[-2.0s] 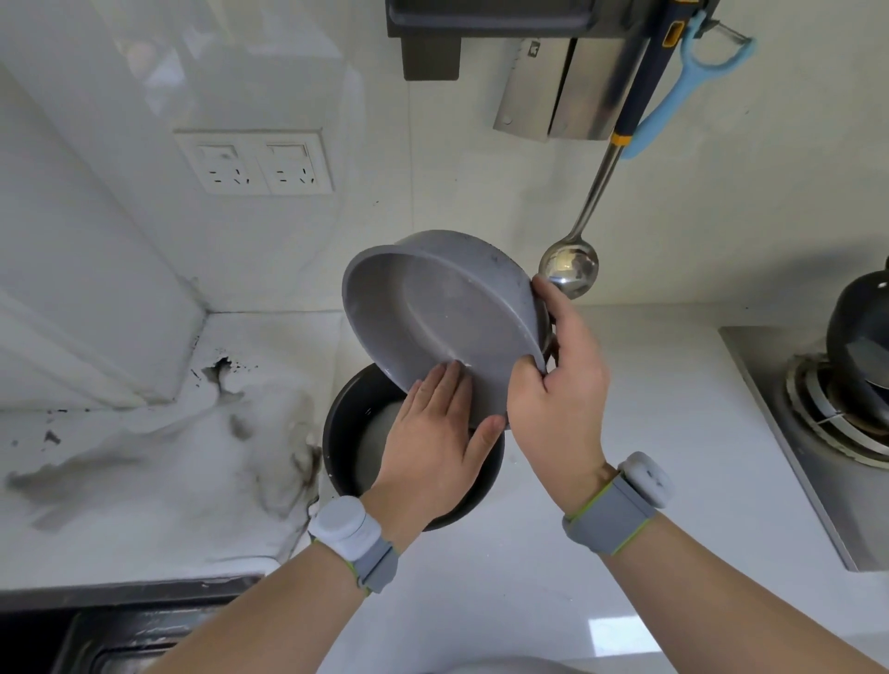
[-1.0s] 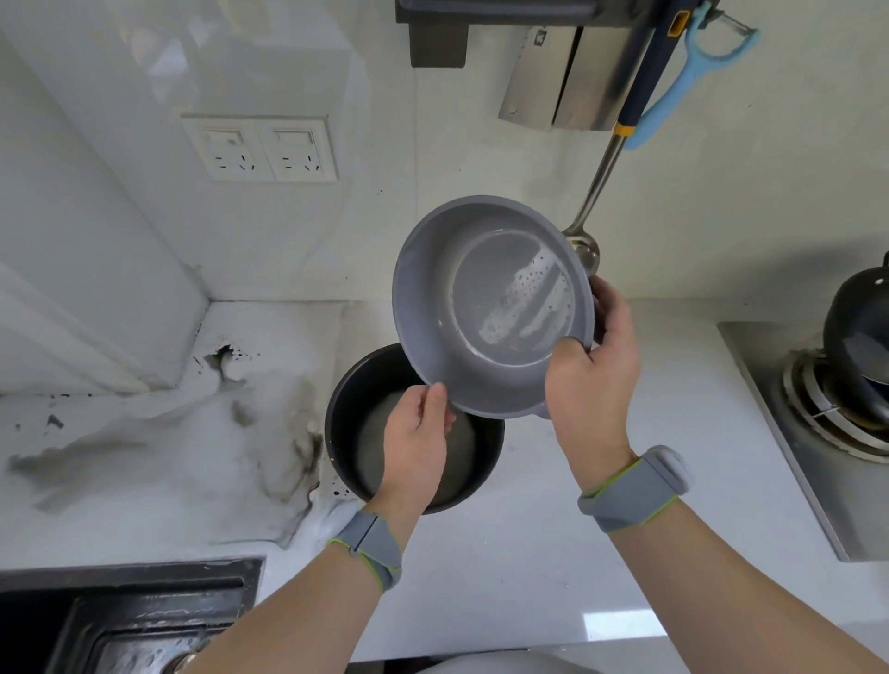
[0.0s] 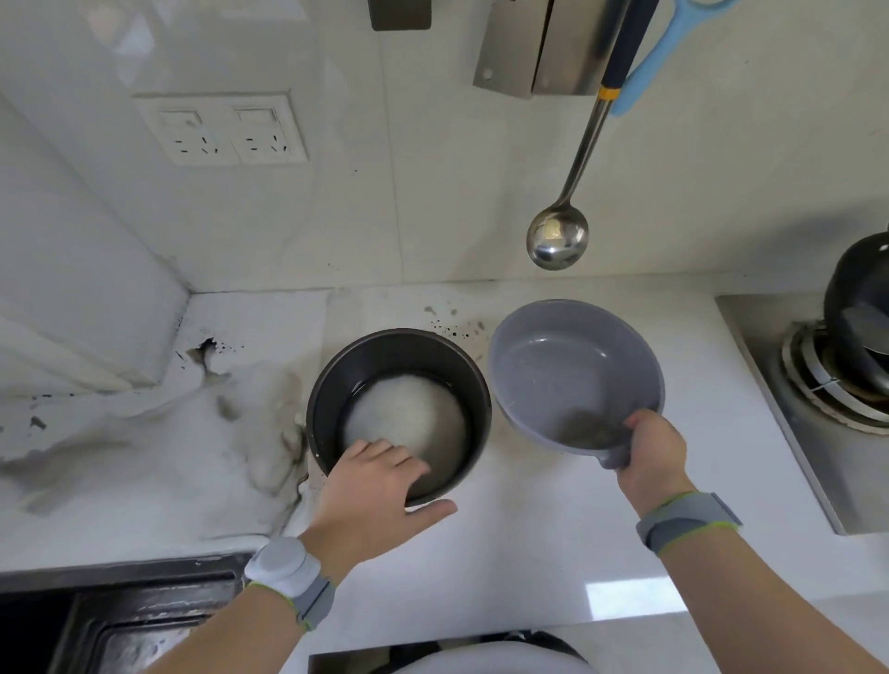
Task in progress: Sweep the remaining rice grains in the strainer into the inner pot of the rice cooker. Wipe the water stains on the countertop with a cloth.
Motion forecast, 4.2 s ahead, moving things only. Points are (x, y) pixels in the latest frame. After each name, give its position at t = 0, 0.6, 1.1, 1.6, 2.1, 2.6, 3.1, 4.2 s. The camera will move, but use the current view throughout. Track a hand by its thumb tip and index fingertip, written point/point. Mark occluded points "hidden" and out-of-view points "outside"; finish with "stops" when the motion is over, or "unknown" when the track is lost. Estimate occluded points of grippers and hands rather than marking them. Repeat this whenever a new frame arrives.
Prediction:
gray plastic strainer bowl: (575, 378) (537, 375) (520, 369) (527, 382) stops
copper and black rice cooker inner pot: (399, 416) (378, 347) (373, 350) stops
blue-gray cloth: hidden hidden hidden hidden outside outside outside (572, 522)
left hand: (448, 496)/(421, 476) (417, 404)/(384, 424) (395, 435)/(383, 405) (357, 501)/(354, 462) outside outside outside (443, 539)/(442, 532)
right hand: (627, 431)/(625, 417) (588, 406)/(583, 395) (574, 392)/(590, 384) (466, 429)/(464, 399) outside outside outside (591, 503)/(597, 479)

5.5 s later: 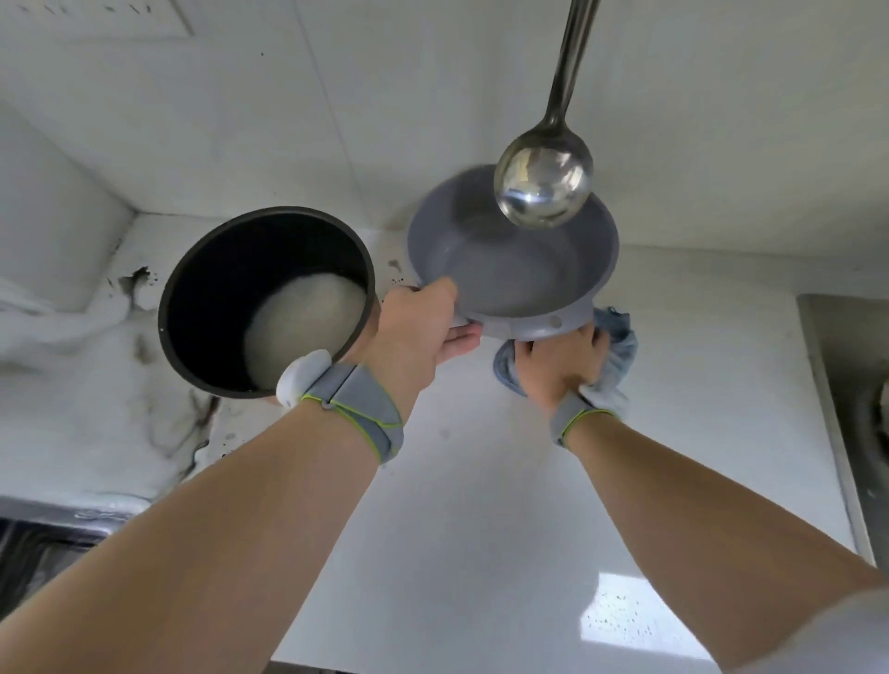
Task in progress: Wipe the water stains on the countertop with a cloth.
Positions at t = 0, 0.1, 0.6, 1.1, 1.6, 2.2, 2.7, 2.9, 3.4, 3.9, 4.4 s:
gray plastic strainer bowl: (511, 253) (509, 259) (505, 310) (632, 308) stops
copper and black rice cooker inner pot: (269, 302) (269, 302) (269, 302) (269, 302) (285, 310) (214, 302) (170, 283) (153, 287) (114, 271) (90, 255) (246, 245)
blue-gray cloth: (576, 350) (532, 374) (488, 532) (465, 484) (391, 462) (412, 383) (469, 294) (445, 261) (297, 339) (200, 405) (413, 405)
left hand: (452, 296)/(450, 299) (451, 299)/(450, 302) (460, 369)/(459, 362) (268, 426)/(281, 420) (228, 378)/(241, 358) (159, 385)/(178, 356) (126, 367)/(147, 344) (113, 370)/(135, 349) (77, 359)/(105, 345) (66, 343)/(92, 332) (225, 324)/(237, 313)
right hand: (528, 334)/(547, 313) (487, 364)/(502, 346) (436, 534)/(438, 473) (450, 503)/(486, 447) (382, 478)/(439, 442) (418, 389)/(468, 365) (470, 307)/(514, 292) (451, 276)/(480, 253) (316, 364)/(319, 317) (236, 419)/(220, 371) (427, 418)/(449, 374)

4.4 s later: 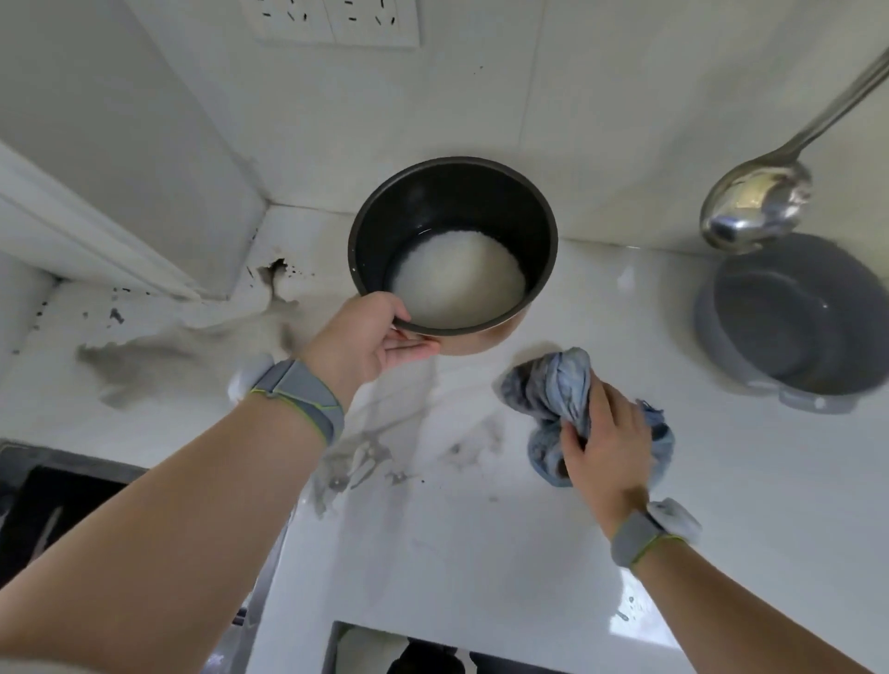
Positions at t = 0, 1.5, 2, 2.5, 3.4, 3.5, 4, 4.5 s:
copper and black rice cooker inner pot: (453, 254) (471, 284) stops
blue-gray cloth: (572, 413) (228, 582) (358, 498) (396, 383) (194, 527) (227, 477) (368, 279) (286, 231)
left hand: (406, 326)/(414, 316) outside/(82, 672) (147, 590)/(153, 548) (127, 481)/(120, 487) (88, 509)/(108, 505) (101, 503)/(122, 504) (124, 492)/(137, 493) (130, 481)/(136, 480)
right hand: (570, 424)/(595, 383) (222, 602)/(207, 540) (368, 493)/(378, 441) (375, 380)/(414, 333) (185, 530)/(164, 470) (229, 472)/(218, 413) (369, 284)/(382, 236) (278, 227)/(271, 189)

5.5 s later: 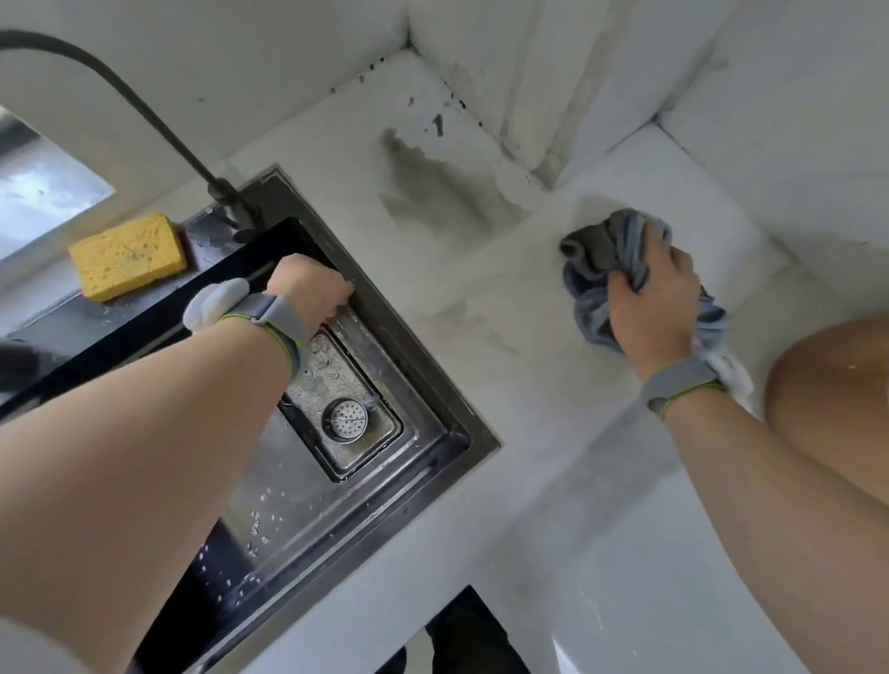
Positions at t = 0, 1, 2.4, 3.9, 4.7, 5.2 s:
blue-gray cloth: (625, 275) (549, 258) (468, 162) (373, 82) (356, 257) (518, 208)
left hand: (350, 287)/(344, 288) (320, 267)/(326, 228) (290, 262)/(323, 225) (291, 272)/(323, 220) (258, 289)/(271, 267) (342, 325)/(349, 270)
right hand: (614, 273)/(647, 223) (554, 246)/(567, 216) (480, 193)/(504, 135) (392, 103)/(384, 46) (382, 281)/(365, 212) (514, 227)/(539, 171)

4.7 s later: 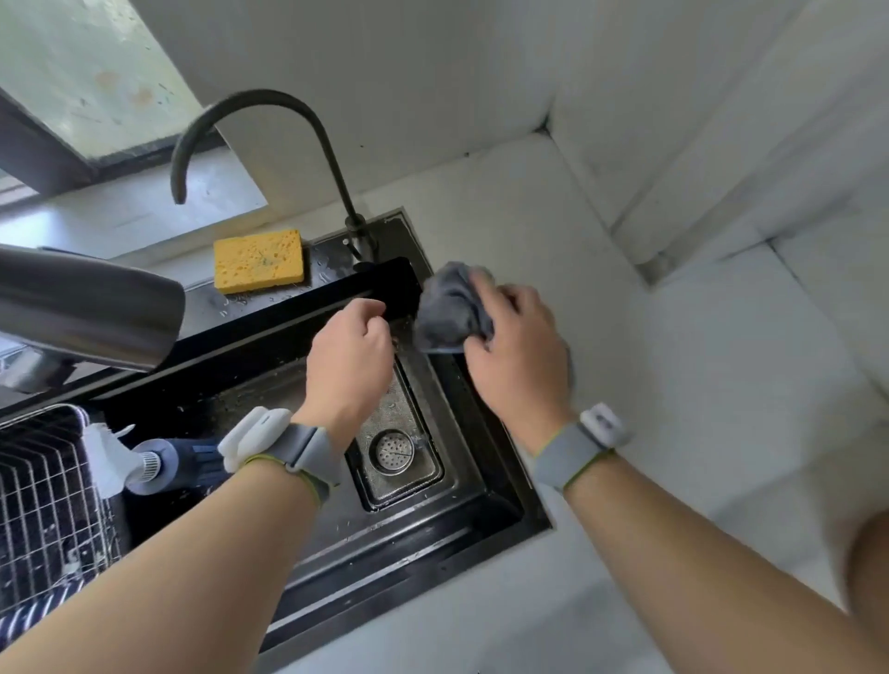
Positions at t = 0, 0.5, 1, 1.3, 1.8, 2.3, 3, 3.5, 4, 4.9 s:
blue-gray cloth: (461, 311) (619, 298) (469, 402) (531, 415) (742, 455) (476, 508) outside (579, 599) (521, 588) outside
left hand: (370, 321)/(381, 301) (430, 369)/(446, 318) (429, 332)/(419, 282) (453, 358)/(461, 321) (520, 412)/(510, 393) (495, 415)/(510, 377) (521, 571)/(557, 530) (469, 531)/(503, 491) (385, 514)/(414, 465) outside
right hand: (479, 339)/(480, 273) (612, 315)/(649, 270) (448, 424)/(471, 367) (548, 423)/(580, 381) (715, 450)/(808, 428) (474, 552)/(511, 477) outside (545, 620)/(631, 598) (484, 614)/(563, 590) outside

